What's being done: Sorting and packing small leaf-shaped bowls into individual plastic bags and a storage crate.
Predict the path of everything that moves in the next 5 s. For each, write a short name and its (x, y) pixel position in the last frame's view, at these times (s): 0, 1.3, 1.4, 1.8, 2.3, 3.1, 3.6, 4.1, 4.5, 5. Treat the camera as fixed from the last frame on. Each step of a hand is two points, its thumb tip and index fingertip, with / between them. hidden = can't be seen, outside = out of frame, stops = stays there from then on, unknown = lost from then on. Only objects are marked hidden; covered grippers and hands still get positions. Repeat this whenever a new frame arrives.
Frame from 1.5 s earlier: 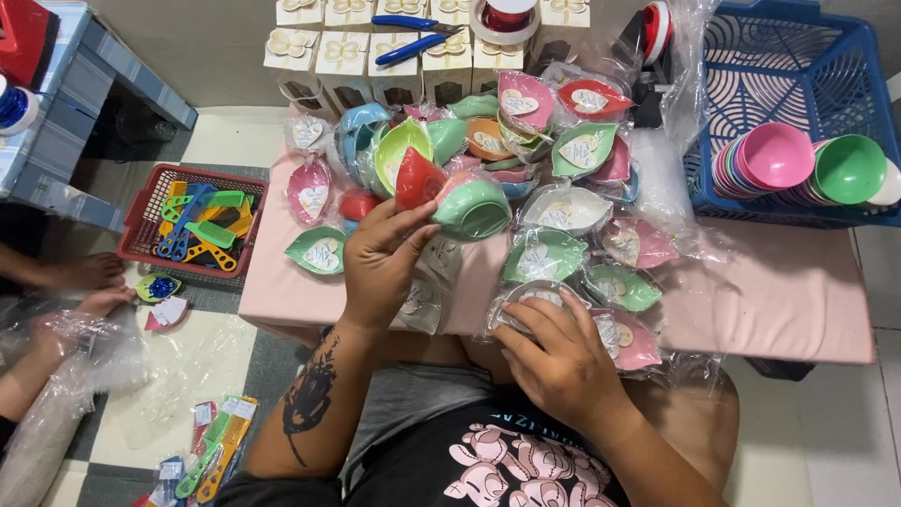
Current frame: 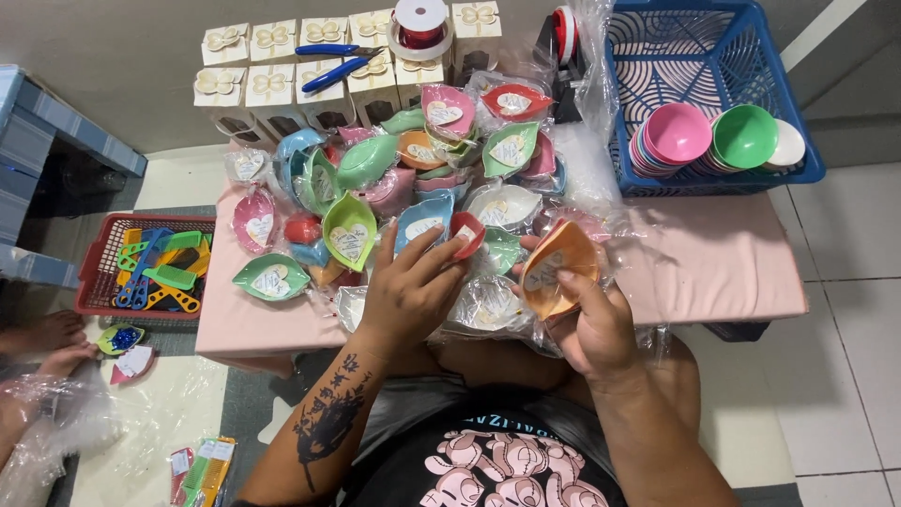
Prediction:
red leaf bowl in plastic wrap: (466, 234) (438, 252) (435, 242) (430, 227) (449, 222) (523, 236) (532, 256) (629, 198) (632, 212) (585, 242)
blue leaf bowl in plastic wrap: (424, 225) (404, 241) (405, 236) (396, 237) (422, 252) (413, 239) (416, 242) (418, 246) (446, 249) (480, 250)
stack of wrapped leaf bowls with orange top: (560, 268) (603, 154) (609, 141) (572, 120) (578, 136) stops
left hand: (467, 267)/(467, 264) (443, 290)/(440, 239) (440, 284)/(441, 240) (440, 255)/(444, 241) (459, 285)/(475, 277) (421, 277)/(439, 270) (429, 280)/(443, 275) (433, 281)/(444, 278) (456, 285)/(466, 285) (489, 293)/(505, 289)
right hand: (567, 274)/(562, 228) (639, 148)/(653, 79) (648, 134)/(653, 68) (591, 105)/(604, 86) (468, 255)/(463, 200) (537, 246)/(533, 181) (545, 244)/(531, 202) (648, 164)/(632, 149) (641, 220)/(653, 161) (592, 242)/(596, 204)

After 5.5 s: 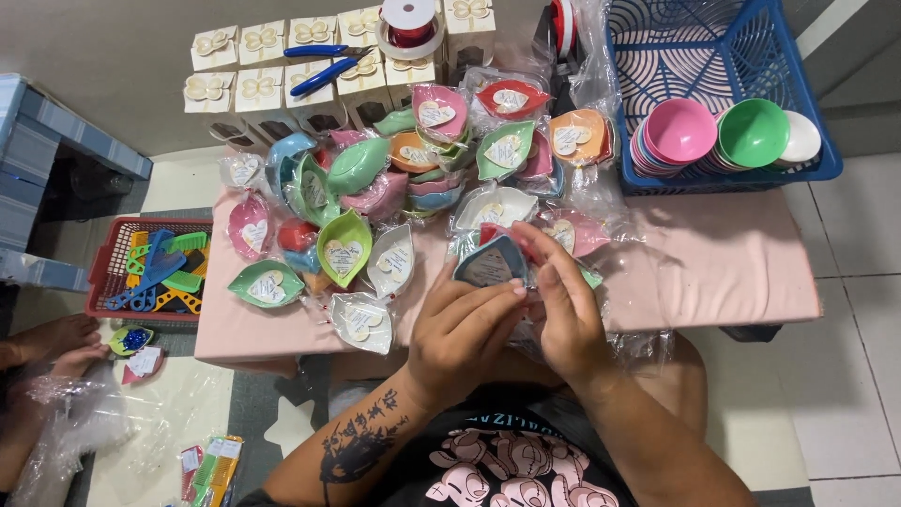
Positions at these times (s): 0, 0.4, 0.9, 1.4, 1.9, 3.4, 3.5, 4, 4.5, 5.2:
red leaf bowl in plastic wrap: (496, 237) (508, 247) (375, 260) (364, 273) (380, 275) hidden hidden hidden hidden hidden
blue leaf bowl in plastic wrap: (493, 266) (486, 283) (386, 300) (378, 312) (386, 313) hidden hidden hidden hidden hidden
stack of wrapped leaf bowls with orange top: (579, 137) (579, 137) (574, 141) (587, 149) (580, 137) (190, 275) (206, 277) (264, 277) (247, 268) (247, 268)
green leaf bowl with heart label: (504, 149) (504, 149) (504, 149) (504, 149) (504, 149) (491, 156) (495, 151) (543, 103) (412, 265) (393, 270)
left hand: (522, 302)/(522, 288) (448, 322)/(429, 295) (378, 282)/(386, 257) (375, 299)/(379, 270) (386, 304)/(381, 270) (180, 270)/(167, 252) (199, 273)/(198, 260) (239, 257)/(227, 242) (354, 323)/(336, 235) (416, 297)/(370, 222)
right hand: (546, 267)/(517, 226) (509, 270)/(511, 226) (577, 133)/(595, 96) (609, 145)/(623, 121) (603, 122)/(609, 95) (516, 181)/(495, 161) (522, 175)/(504, 168) (571, 129)/(560, 118) (469, 271)/(436, 261) (556, 183)/(551, 164)

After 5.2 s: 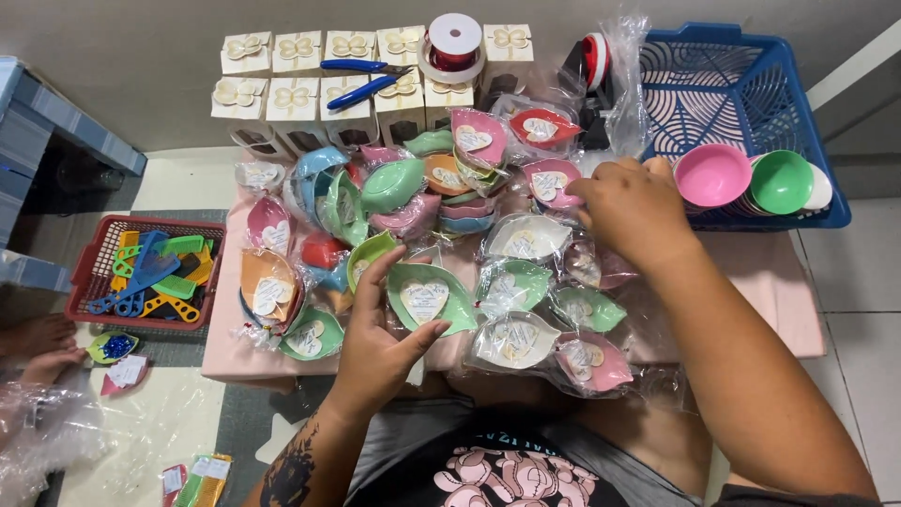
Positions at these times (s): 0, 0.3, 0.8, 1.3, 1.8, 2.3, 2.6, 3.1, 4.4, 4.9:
green leaf bowl with heart label: (429, 299) (433, 297) (432, 292) (432, 291) (430, 303) (439, 295) (445, 290) (456, 281) hidden (787, 378)
pink leaf bowl in plastic wrap: (552, 183) (549, 179) (576, 155) (547, 184) (569, 149) (486, 343) (441, 237) (562, 206) (573, 205) (573, 205)
blue leaf bowl in plastic wrap: hidden hidden (563, 208) (555, 210) (584, 182) (529, 330) (489, 319) (478, 294) (566, 383) (733, 372)
left hand: (453, 328)/(406, 247) (445, 329)/(411, 251) (444, 325)/(408, 248) (442, 326)/(407, 249) (428, 311)/(411, 254) (462, 347)/(487, 315) (479, 329)/(486, 315) (471, 311)/(462, 278) (561, 383)/(553, 321) (621, 416)/(629, 331)
right hand: (582, 213)/(578, 195) (585, 192)/(586, 193) (603, 173)/(609, 166) (589, 201)/(582, 191) (621, 162)/(619, 147) (514, 276)/(497, 289) (505, 251)/(495, 251) (548, 232)/(563, 190) (591, 376)/(567, 322) (680, 396)/(751, 323)

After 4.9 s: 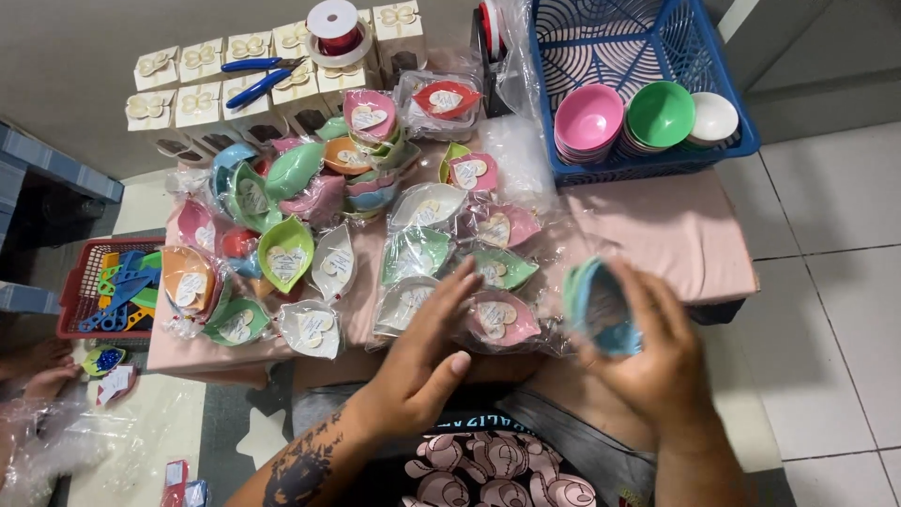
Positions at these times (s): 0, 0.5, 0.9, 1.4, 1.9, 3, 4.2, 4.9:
green leaf bowl with heart label: (580, 296) (613, 261) (638, 234) stops
blue leaf bowl in plastic wrap: (608, 310) (651, 222) (604, 236) (524, 271) (486, 262) (487, 265) stops
green leaf bowl with heart label: hidden hidden (638, 212) (638, 212) (638, 212) (638, 212) (621, 265) (525, 324)
left hand: (469, 358)/(476, 277) (491, 359)/(490, 310) (514, 347)/(489, 278) (503, 351)/(487, 291) (484, 360)/(479, 276) (484, 352)/(480, 284) (492, 342)/(478, 279) (490, 353)/(485, 285)
right hand: (570, 341)/(622, 260) (634, 248)/(660, 205) (617, 269)/(606, 254) (544, 300)/(551, 296) (512, 285)/(498, 257) (517, 304)/(523, 293) (642, 301)/(635, 266) (562, 346)/(541, 336)

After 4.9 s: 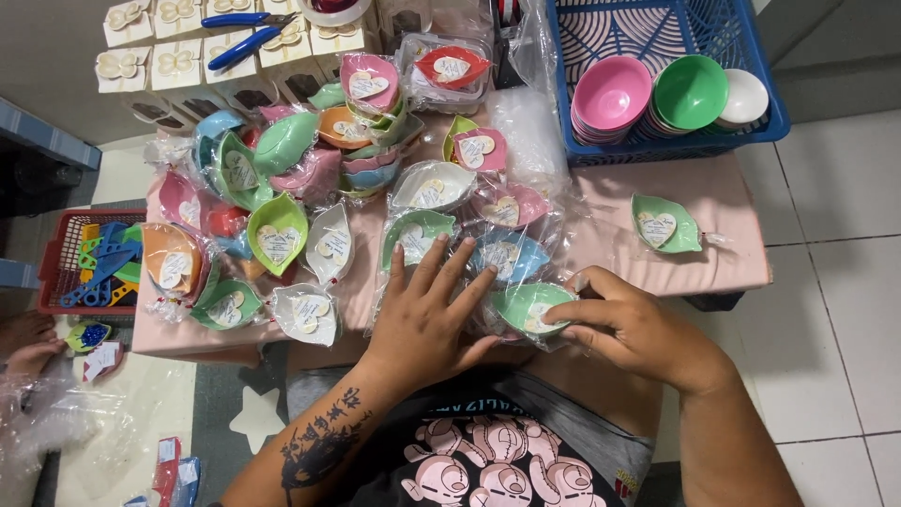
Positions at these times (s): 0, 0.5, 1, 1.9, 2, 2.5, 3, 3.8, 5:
green leaf bowl with heart label: (536, 310) (549, 312) (527, 307) (498, 306) (498, 306) (511, 290) (513, 294) (516, 308) (529, 297)
large clear plastic bag of leaf bowls: (479, 255) (479, 255) (484, 257) (483, 255) (483, 255) (486, 244) (487, 246) (492, 255) (509, 248)
left hand: (496, 337)/(492, 267) (523, 290)/(579, 269) (589, 281)/(593, 271) (470, 374)/(479, 347) (475, 350)/(494, 338) (506, 309)/(534, 313) (511, 299)/(535, 321) (489, 306)/(483, 244) (510, 254)/(517, 201)
right hand: (570, 331)/(549, 320) (584, 332)/(572, 320) (574, 332)/(581, 330) (545, 336)/(517, 316) (545, 332)/(514, 316) (543, 315)/(528, 307) (532, 299)/(517, 263) (520, 333)/(508, 281) (558, 210)/(569, 211)

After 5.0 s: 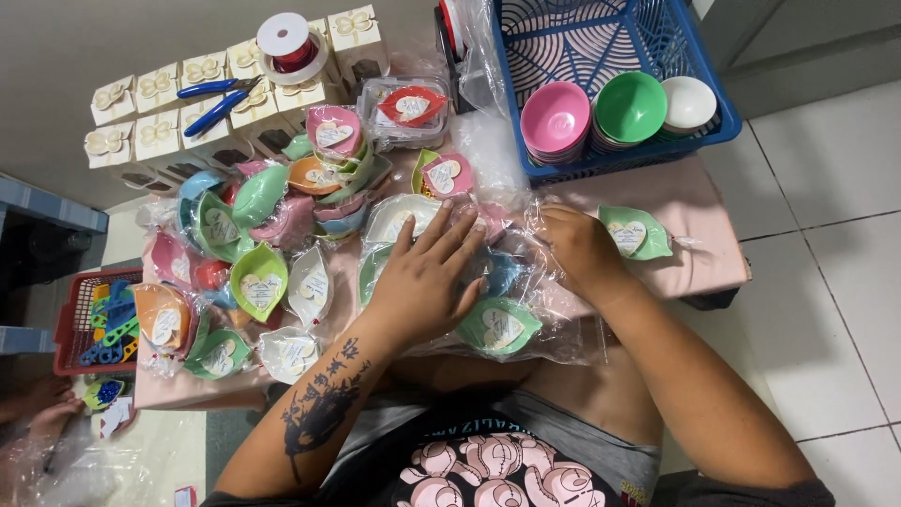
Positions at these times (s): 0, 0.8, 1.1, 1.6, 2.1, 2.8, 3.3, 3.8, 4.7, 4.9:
green leaf bowl with heart label: (635, 234) (625, 234) (627, 227) (548, 237) (543, 230) (497, 225) (484, 220) (483, 219) (475, 227) (475, 227)
left hand: (480, 283)/(482, 230) (473, 283)/(477, 235) (472, 281)/(474, 224) (506, 216)/(549, 199) (547, 206)/(550, 202) (454, 278)/(451, 209) (451, 286)/(472, 232) (443, 280)/(466, 246) (479, 394)/(488, 321) (475, 356)/(488, 317)
right hand: (524, 234)/(536, 234) (606, 249)/(601, 227) (641, 260)/(632, 241) (577, 270)/(563, 250) (562, 253)/(565, 249) (516, 252)/(507, 233) (506, 251)/(495, 244) (517, 249)/(491, 235) (573, 311)/(531, 295) (535, 348)/(512, 306)

